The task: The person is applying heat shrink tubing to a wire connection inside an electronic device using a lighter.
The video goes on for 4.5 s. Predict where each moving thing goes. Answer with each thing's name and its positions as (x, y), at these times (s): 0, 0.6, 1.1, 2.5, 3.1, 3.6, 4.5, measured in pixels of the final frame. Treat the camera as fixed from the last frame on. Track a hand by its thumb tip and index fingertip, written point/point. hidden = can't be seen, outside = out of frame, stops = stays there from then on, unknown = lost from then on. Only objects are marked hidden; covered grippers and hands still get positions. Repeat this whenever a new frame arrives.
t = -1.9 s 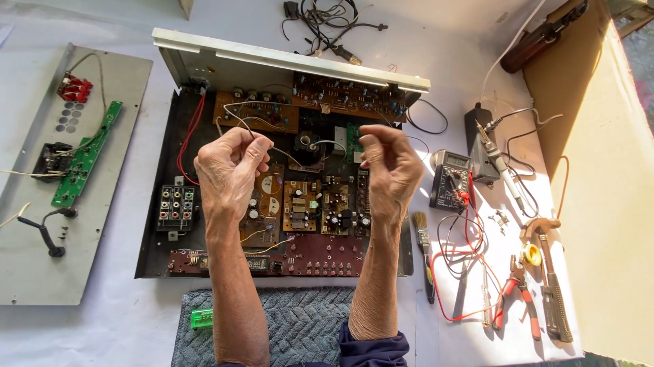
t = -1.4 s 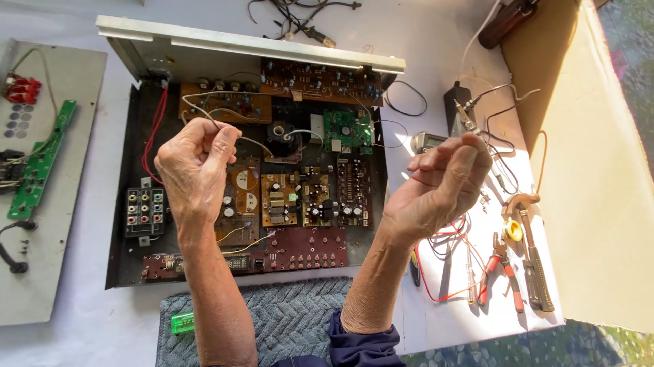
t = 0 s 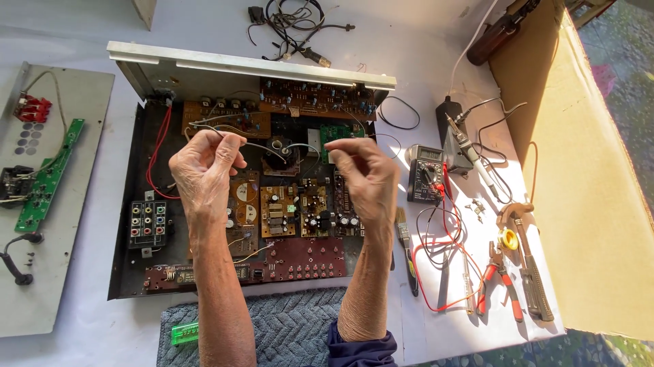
grey-white wire: (255, 145) (268, 144) (267, 150) (266, 173) (248, 177) (243, 181) (267, 147)
left hand: (238, 132)/(243, 140) (252, 137)/(256, 148) (250, 141)/(246, 133) (253, 169)/(250, 175) (237, 174)/(233, 180) (235, 180)/(230, 185) (250, 149)/(249, 155)
right hand: (335, 150)/(330, 143) (298, 161)/(294, 157) (298, 162)/(295, 161) (340, 151)/(340, 145) (310, 156)/(308, 152) (284, 164)/(284, 164) (382, 144)/(382, 140)

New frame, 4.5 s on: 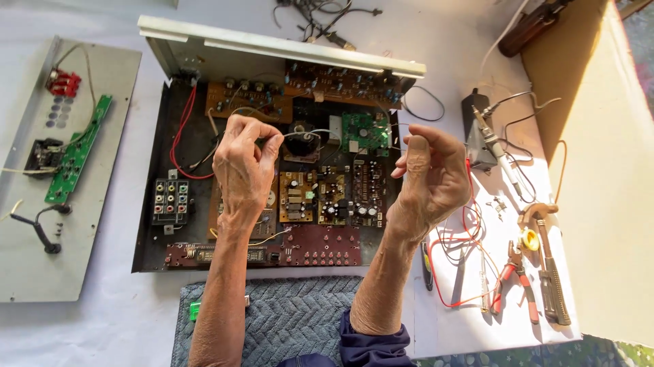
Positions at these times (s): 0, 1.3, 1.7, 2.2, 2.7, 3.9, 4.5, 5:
grey-white wire: (294, 134) (354, 141) (350, 141) (351, 137) (350, 142) (309, 114) (252, 95) (259, 96)
left hand: (277, 135)/(277, 141) (341, 143)/(340, 148) (334, 152)/(333, 160) (335, 150)/(333, 157) (336, 153)/(334, 160) (296, 136)/(295, 139) (247, 124)/(247, 126) (248, 122)/(248, 125)
right hand: (416, 135)/(416, 131) (502, 152)/(495, 142) (512, 155)/(509, 145) (415, 128)/(417, 124) (381, 139)/(378, 134) (389, 129)/(390, 121) (300, 152)/(300, 116) (291, 144)/(292, 116)

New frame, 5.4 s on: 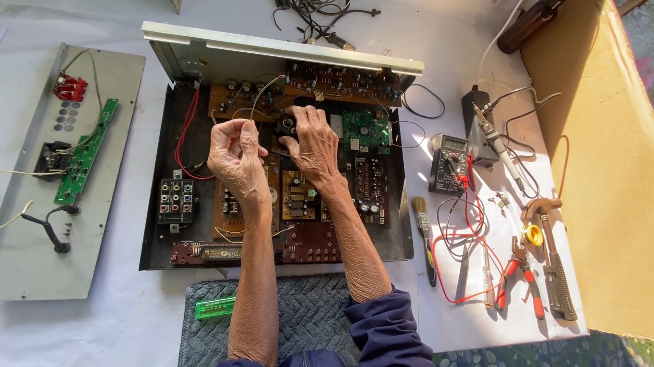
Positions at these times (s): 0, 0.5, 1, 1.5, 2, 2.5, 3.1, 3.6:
grey-white wire: (259, 97) (261, 96) (293, 109) (303, 114) (310, 121) (309, 129) (322, 140) (299, 132)
left hand: (248, 120)/(249, 124) (251, 120)/(251, 124) (275, 125)/(274, 126) (290, 127)/(287, 130) (290, 133)/(290, 133) (313, 137)/(314, 139) (310, 128)/(312, 129) (351, 149)/(356, 152)
right hand: (282, 139)/(289, 113) (274, 145)/(277, 116) (254, 183)/(254, 167) (239, 209)/(232, 194) (312, 177)/(309, 164) (366, 155)/(362, 151) (361, 150)/(356, 147) (354, 163)/(358, 141)

